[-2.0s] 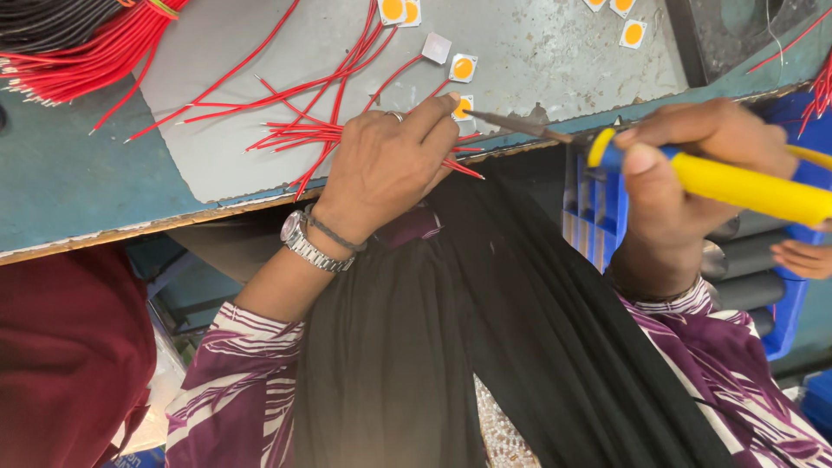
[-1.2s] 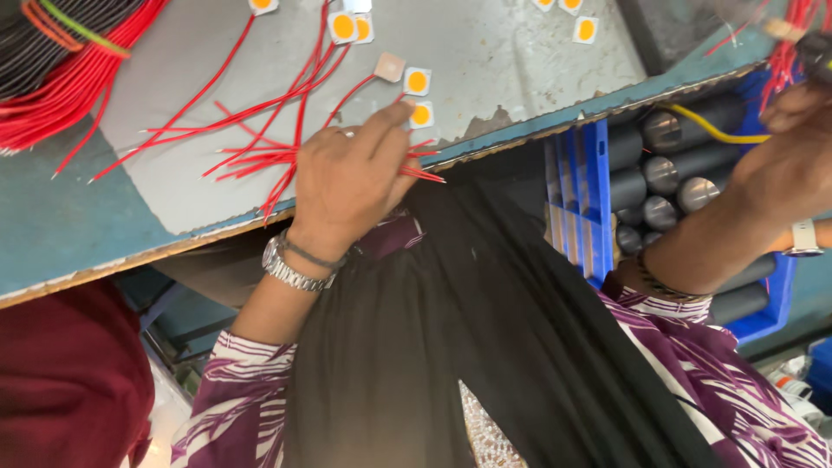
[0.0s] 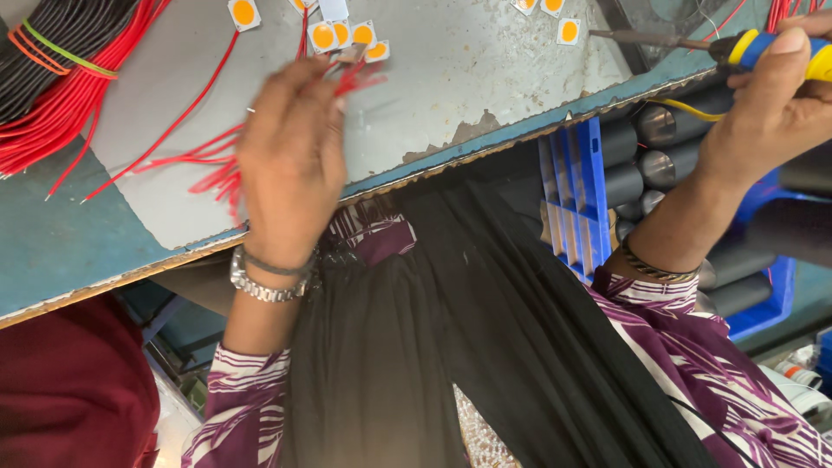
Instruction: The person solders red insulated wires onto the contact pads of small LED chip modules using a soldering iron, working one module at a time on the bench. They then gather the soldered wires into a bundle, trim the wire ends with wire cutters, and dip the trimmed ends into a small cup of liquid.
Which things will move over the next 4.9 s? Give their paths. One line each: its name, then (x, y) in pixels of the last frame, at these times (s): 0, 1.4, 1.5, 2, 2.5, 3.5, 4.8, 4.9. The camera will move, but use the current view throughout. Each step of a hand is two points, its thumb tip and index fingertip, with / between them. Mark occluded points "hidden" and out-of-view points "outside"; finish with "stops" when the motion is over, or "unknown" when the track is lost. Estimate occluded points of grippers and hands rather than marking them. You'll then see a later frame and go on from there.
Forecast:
yellow and blue soldering iron: (777, 53) (435, 26) (426, 63) (449, 103) (413, 109) (396, 133) (496, 199) (489, 199)
small bunch of red wires: (266, 130) (207, 176) (198, 177) (231, 194) (240, 198) (258, 201) (240, 206) (238, 206)
white LED module with orange centre: (376, 52) (288, 57) stops
square LED module with silver back: (350, 55) (251, 68) stops
white LED module with orange centre: hidden (372, 9) (363, 76) (378, 125) (366, 125) (346, 148) (329, 162) (329, 163)
white LED module with orange centre: hidden hidden hidden (402, 81) hidden hidden (368, 100) (368, 100)
left hand: (335, 104)/(331, 89) (270, 148)/(264, 134) (260, 155)/(251, 137) (308, 187)/(299, 180) (319, 186)/(310, 172) (341, 193)/(320, 178) (325, 209)/(303, 181) (325, 209)/(302, 179)
right hand: (792, 38)/(769, 40) (436, 40)/(415, 10) (433, 83)/(407, 48) (425, 123)/(422, 97) (395, 119)/(379, 101) (369, 150)/(362, 130) (470, 197)/(481, 169) (461, 199)/(472, 171)

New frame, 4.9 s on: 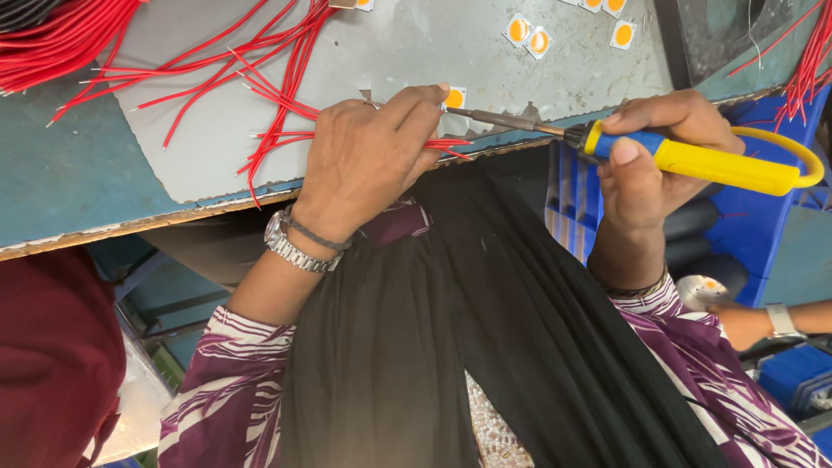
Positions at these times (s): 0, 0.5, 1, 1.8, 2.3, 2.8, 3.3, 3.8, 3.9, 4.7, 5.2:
yellow and blue soldering iron: (653, 151) (643, 154) (627, 163) (638, 162) (630, 168) (657, 165) (634, 176) (640, 172) (636, 171) (654, 173) (633, 172)
left hand: (431, 153)/(426, 112) (430, 153)/(424, 114) (429, 146)/(420, 121) (433, 147)/(426, 119) (434, 143)/(426, 119) (431, 146)/(424, 123) (433, 155)/(426, 131) (435, 154)/(429, 127) stops
right hand: (629, 145)/(625, 122) (613, 146)/(611, 124) (584, 159)/(587, 137) (589, 160)/(595, 133) (584, 167)/(591, 140) (604, 164)/(609, 137) (586, 171)/(590, 145) (589, 169)/(595, 140) (587, 168)/(591, 142) (604, 169)/(608, 138) (582, 169)/(589, 142)

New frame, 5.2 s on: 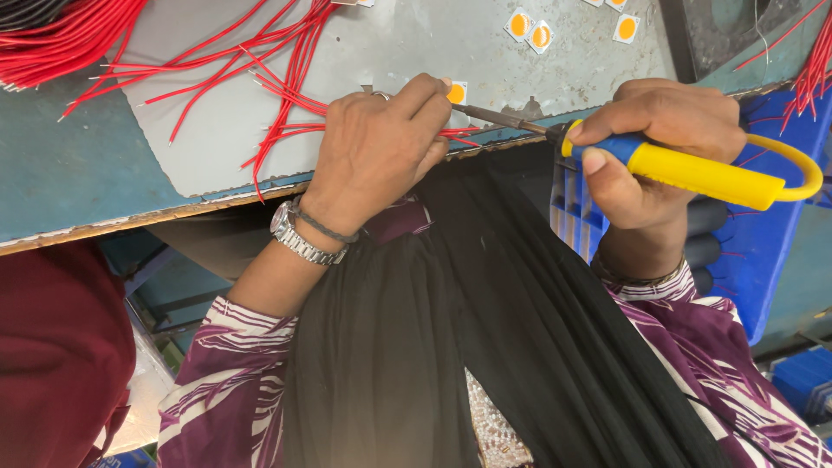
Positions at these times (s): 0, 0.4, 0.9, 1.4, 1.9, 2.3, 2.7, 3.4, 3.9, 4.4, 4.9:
yellow and blue soldering iron: (632, 156) (652, 156) (651, 152) (648, 230) (578, 231) (587, 218) (699, 205) (645, 166) (648, 169) (642, 162) (624, 157)
small bunch of red wires: (352, 126) (355, 125) (355, 124) (369, 152) (376, 160) (376, 148) (370, 142) stops
white LED module with orange centre: (455, 94) (456, 93) (458, 92) (467, 128) (476, 134) (475, 123) (470, 112) (465, 108) stops
left hand: (437, 136)/(433, 112) (442, 137)/(433, 114) (441, 137)/(435, 114) (447, 159)/(447, 136) (451, 165)/(453, 147) (453, 157)/(458, 128) (451, 157)/(448, 129) stops
right hand: (580, 151)/(589, 127) (600, 152)/(607, 127) (598, 149)/(606, 124) (636, 232)/(643, 193) (545, 238)/(567, 221) (554, 219)/(579, 203) (685, 206)/(688, 166) (603, 162)/(609, 134) (607, 162)/(604, 138) (606, 157)/(605, 136) (593, 156)/(592, 138)

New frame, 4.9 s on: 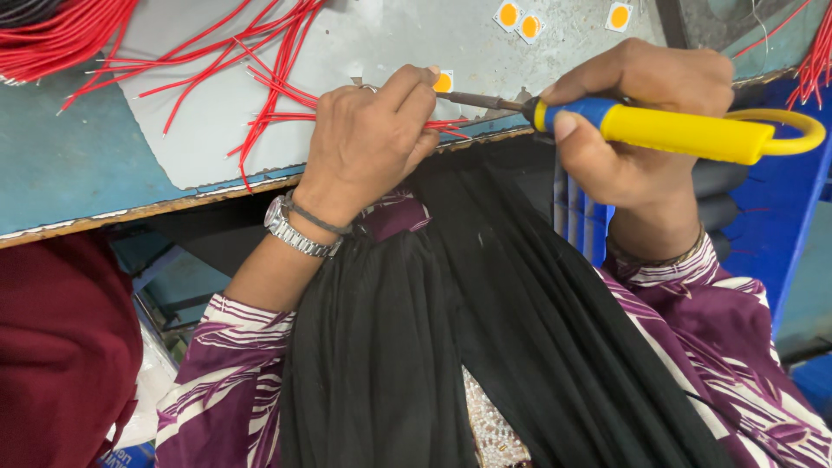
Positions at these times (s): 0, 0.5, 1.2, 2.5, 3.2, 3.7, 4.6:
yellow and blue soldering iron: (605, 121) (796, 77) (787, 78) (726, 71) (546, 43) (536, 32) (565, 84)
small bunch of red wires: (342, 118) (342, 115) (344, 116) hidden (353, 73) (350, 75) (353, 92)
white LED module with orange centre: (507, 14) (507, 14) (507, 14) (507, 14) (451, 54) (449, 60) (441, 84)
left hand: (428, 131)/(421, 100) (428, 127)/(416, 100) (430, 128)/(421, 101) outside (428, 66)/(422, 57) (431, 74)/(433, 60) (440, 108)/(429, 94)
right hand: (571, 119)/(572, 103) (799, 71)/(762, 100) (769, 67)/(752, 62) (719, 93)/(733, 28) (508, 47)/(535, 7) (487, 52)/(525, 6) (524, 88)/(555, 33)

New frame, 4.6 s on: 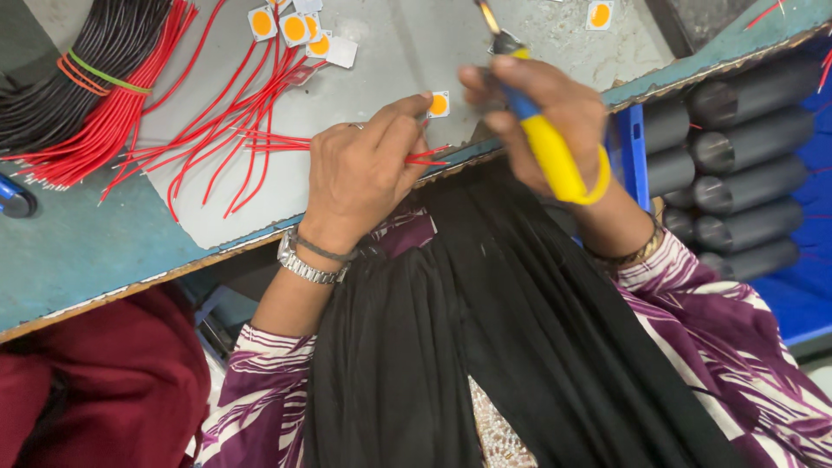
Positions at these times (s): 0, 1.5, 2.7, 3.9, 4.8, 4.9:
yellow and blue soldering iron: (528, 110) (606, 160) (611, 162) (646, 157) (660, 122) (614, 104)
white LED module with orange centre: (437, 104) (439, 107) (443, 105) (446, 106) (410, 53) (406, 42)
left hand: (422, 145)/(408, 137) (428, 157)/(417, 124) (431, 153)/(418, 130) (433, 153)/(422, 125) (383, 115)/(377, 104) (389, 118)/(383, 108)
right hand: (492, 118)/(507, 69) (552, 152)/(560, 132) (551, 153)/(559, 135) (579, 145)/(586, 125) (619, 130)/(640, 68) (579, 105)/(595, 67)

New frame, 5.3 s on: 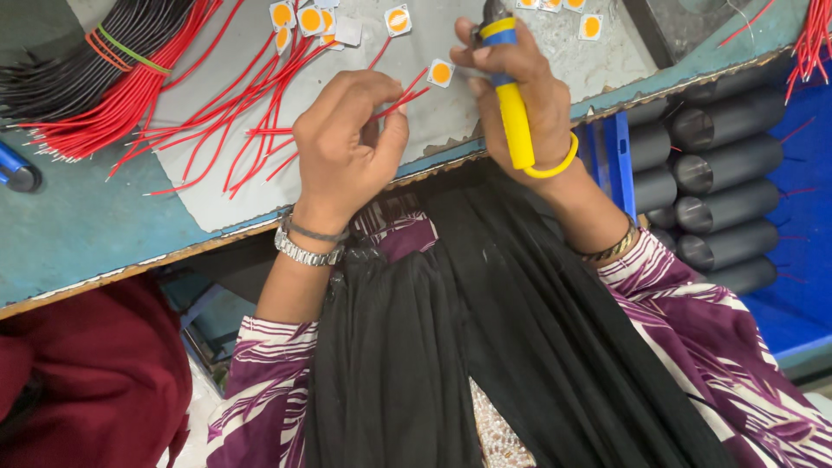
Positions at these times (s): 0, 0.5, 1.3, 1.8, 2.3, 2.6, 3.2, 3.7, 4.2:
yellow and blue soldering iron: (504, 75) (480, 61) (460, 90) (627, 107) (614, 127) (603, 132) (576, 158) (586, 152) (576, 150)
white LED module with orange centre: (441, 73) (442, 78) (429, 101) (430, 100) (442, 98) (445, 98) stops
left hand: (397, 106)/(394, 94) (390, 121)/(387, 110) (412, 134)/(403, 114) (414, 131)/(401, 108) (423, 141)/(415, 102) stops
right hand: (480, 74)/(489, 46) (460, 88)/(457, 43) (447, 101)/(437, 73) (594, 110)/(596, 62) (573, 122)/(579, 101) (554, 124)/(563, 106) (525, 152)/(537, 136) (531, 144)/(543, 125) (523, 147)/(536, 131)

